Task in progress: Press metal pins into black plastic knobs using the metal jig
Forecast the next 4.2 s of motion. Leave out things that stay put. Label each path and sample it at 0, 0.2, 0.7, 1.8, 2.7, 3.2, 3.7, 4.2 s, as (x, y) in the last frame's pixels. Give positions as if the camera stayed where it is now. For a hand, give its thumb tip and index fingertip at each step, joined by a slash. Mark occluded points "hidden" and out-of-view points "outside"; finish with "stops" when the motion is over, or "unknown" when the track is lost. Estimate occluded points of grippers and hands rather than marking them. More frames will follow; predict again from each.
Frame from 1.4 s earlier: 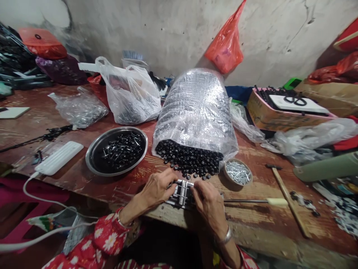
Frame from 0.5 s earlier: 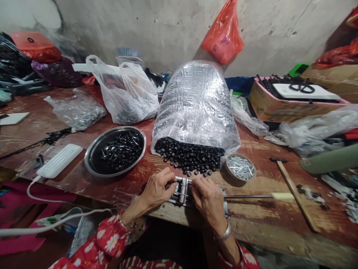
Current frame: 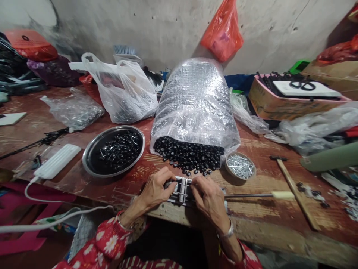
left hand: (174, 182)/(175, 183) (173, 181)/(175, 183) (174, 182)/(177, 182) (172, 182)/(176, 182) (172, 183)/(176, 182) (172, 182)/(176, 180) (165, 177)/(167, 178) (161, 192)/(164, 192)
right hand: (194, 185)/(194, 188) (195, 185)/(192, 187) (193, 184)/(194, 188) (194, 184)/(192, 187) (192, 185)/(192, 186) (194, 184)/(193, 187) (193, 172)/(191, 174) (209, 188)/(207, 186)

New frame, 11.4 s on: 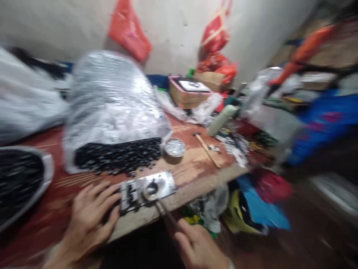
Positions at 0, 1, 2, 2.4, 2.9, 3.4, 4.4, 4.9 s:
metal jig lever with cream handle: (175, 230) (194, 174) (189, 163) stops
black plastic knob: hidden hidden (114, 171) (105, 179) hidden hidden hidden hidden
right hand: (179, 235)/(179, 240) (188, 175)/(187, 169) (155, 166)/(153, 168) (143, 166)/(142, 171) (143, 167)/(144, 170) (145, 189)/(142, 187) (140, 194)/(139, 197) (140, 194)/(139, 196)

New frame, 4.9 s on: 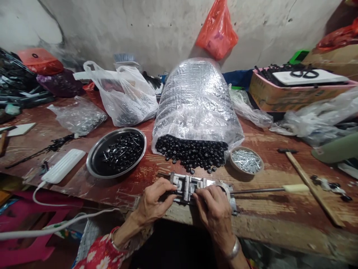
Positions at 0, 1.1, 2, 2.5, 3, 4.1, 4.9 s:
left hand: (173, 194)/(177, 190) (174, 192)/(178, 190) (187, 170)/(192, 169) (179, 169)/(179, 169) (177, 182)/(181, 180) (181, 182)/(181, 181) (178, 178)/(179, 180)
right hand: (198, 194)/(197, 196) (199, 194)/(197, 197) (197, 171)/(191, 171) (197, 169)/(196, 172) (201, 181)/(198, 182) (197, 182)/(198, 185) (198, 183)/(198, 186)

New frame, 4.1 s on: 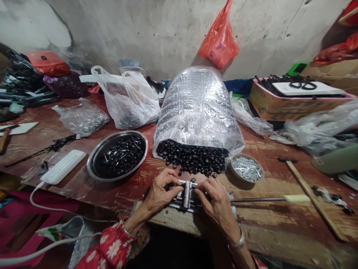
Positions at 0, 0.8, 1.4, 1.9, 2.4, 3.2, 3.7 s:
metal pin: hidden hidden hidden hidden hidden (252, 166) (194, 188)
left hand: (181, 188)/(182, 187) (178, 184)/(179, 186) (178, 185)/(179, 186) (178, 184)/(179, 186) (178, 184)/(179, 186) (177, 185)/(178, 183) (192, 196)/(197, 196)
right hand: (198, 188)/(198, 192) (199, 189)/(198, 193) (227, 178)/(223, 178) (236, 162)/(233, 164) (238, 166)/(237, 167) (252, 161)/(250, 166) (201, 190)/(201, 197)

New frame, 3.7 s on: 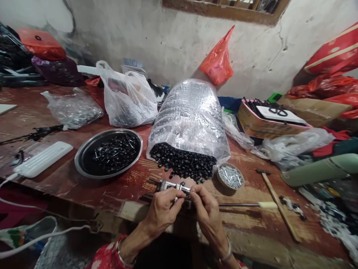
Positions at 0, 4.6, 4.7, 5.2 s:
metal jig lever with cream handle: (247, 205) (250, 238) (256, 232) (249, 204)
left hand: (182, 197)/(187, 198) (169, 198)/(173, 196) (170, 194)/(173, 193) (143, 161)/(146, 159)
right hand: (192, 192)/(191, 199) (234, 230)/(232, 226) (227, 221)/(226, 217) (211, 188)/(208, 190)

